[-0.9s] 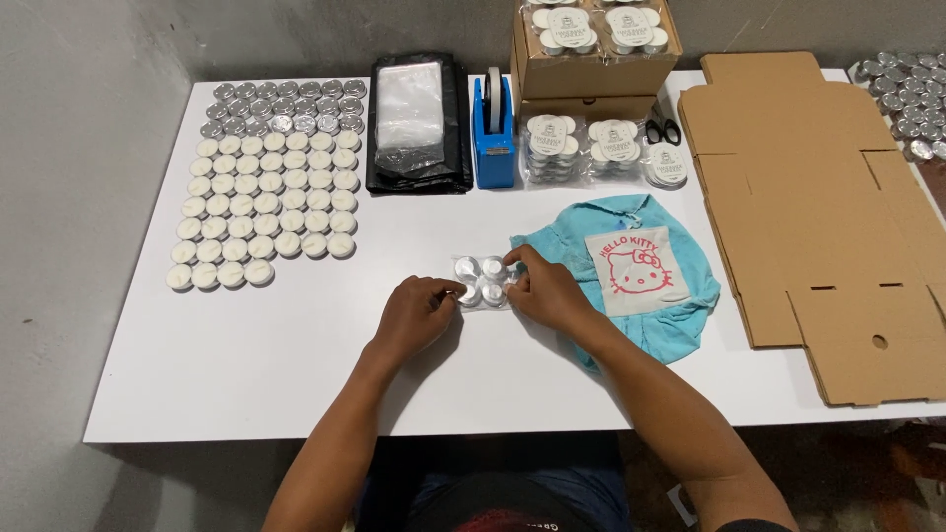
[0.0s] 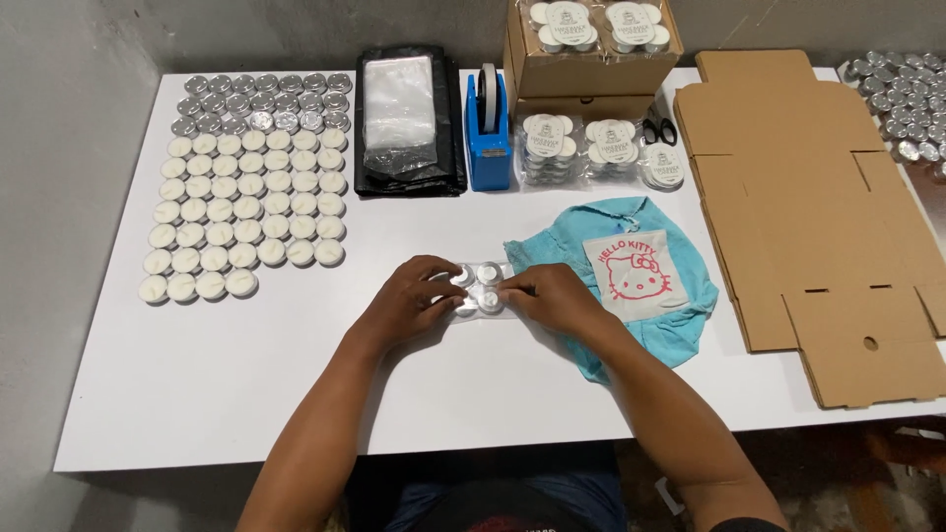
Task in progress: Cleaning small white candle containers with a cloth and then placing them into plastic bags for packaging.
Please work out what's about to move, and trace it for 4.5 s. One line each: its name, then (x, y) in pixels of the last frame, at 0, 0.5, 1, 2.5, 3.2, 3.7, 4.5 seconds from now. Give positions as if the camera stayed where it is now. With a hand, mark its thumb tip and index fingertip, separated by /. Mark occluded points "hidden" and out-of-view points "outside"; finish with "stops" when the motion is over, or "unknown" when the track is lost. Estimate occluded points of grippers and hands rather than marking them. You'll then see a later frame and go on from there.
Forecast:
left hand: (460, 298)/(461, 297) (461, 299)/(464, 298) (460, 298)/(462, 296) (460, 296)/(463, 293) (460, 295)/(462, 292) (455, 310)/(457, 298) (458, 279)/(463, 268)
right hand: (505, 291)/(496, 283) (513, 186)/(512, 180) (496, 144)/(501, 147) (480, 253)/(476, 247) (479, 279)/(475, 265) (495, 328)/(479, 286) (505, 289)/(498, 275)

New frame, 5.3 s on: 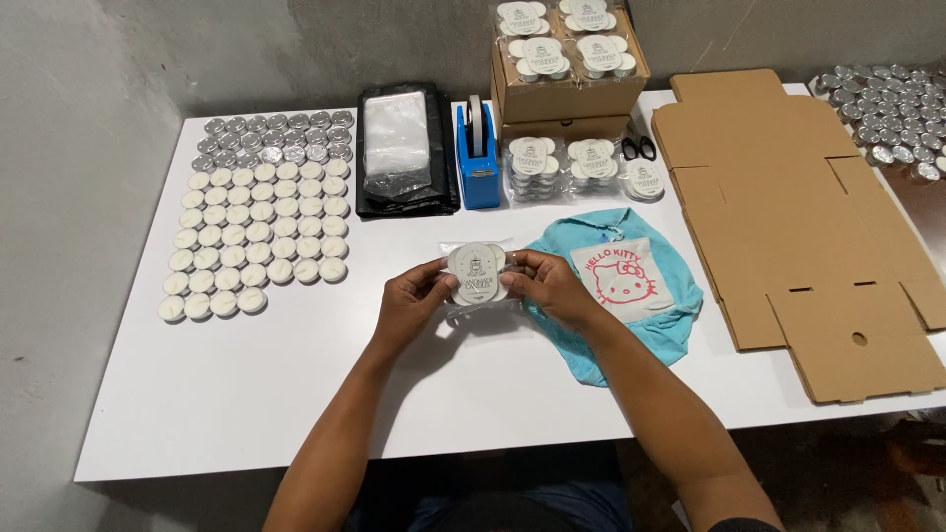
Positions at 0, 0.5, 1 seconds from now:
clear plastic bag of four tealight candles: (476, 275) (511, 248) (604, 146)
left hand: (454, 281)/(451, 260) (461, 291)/(460, 272) (465, 297)/(466, 283)
right hand: (500, 274)/(496, 263) (522, 247)/(521, 247) (625, 142)/(628, 149)

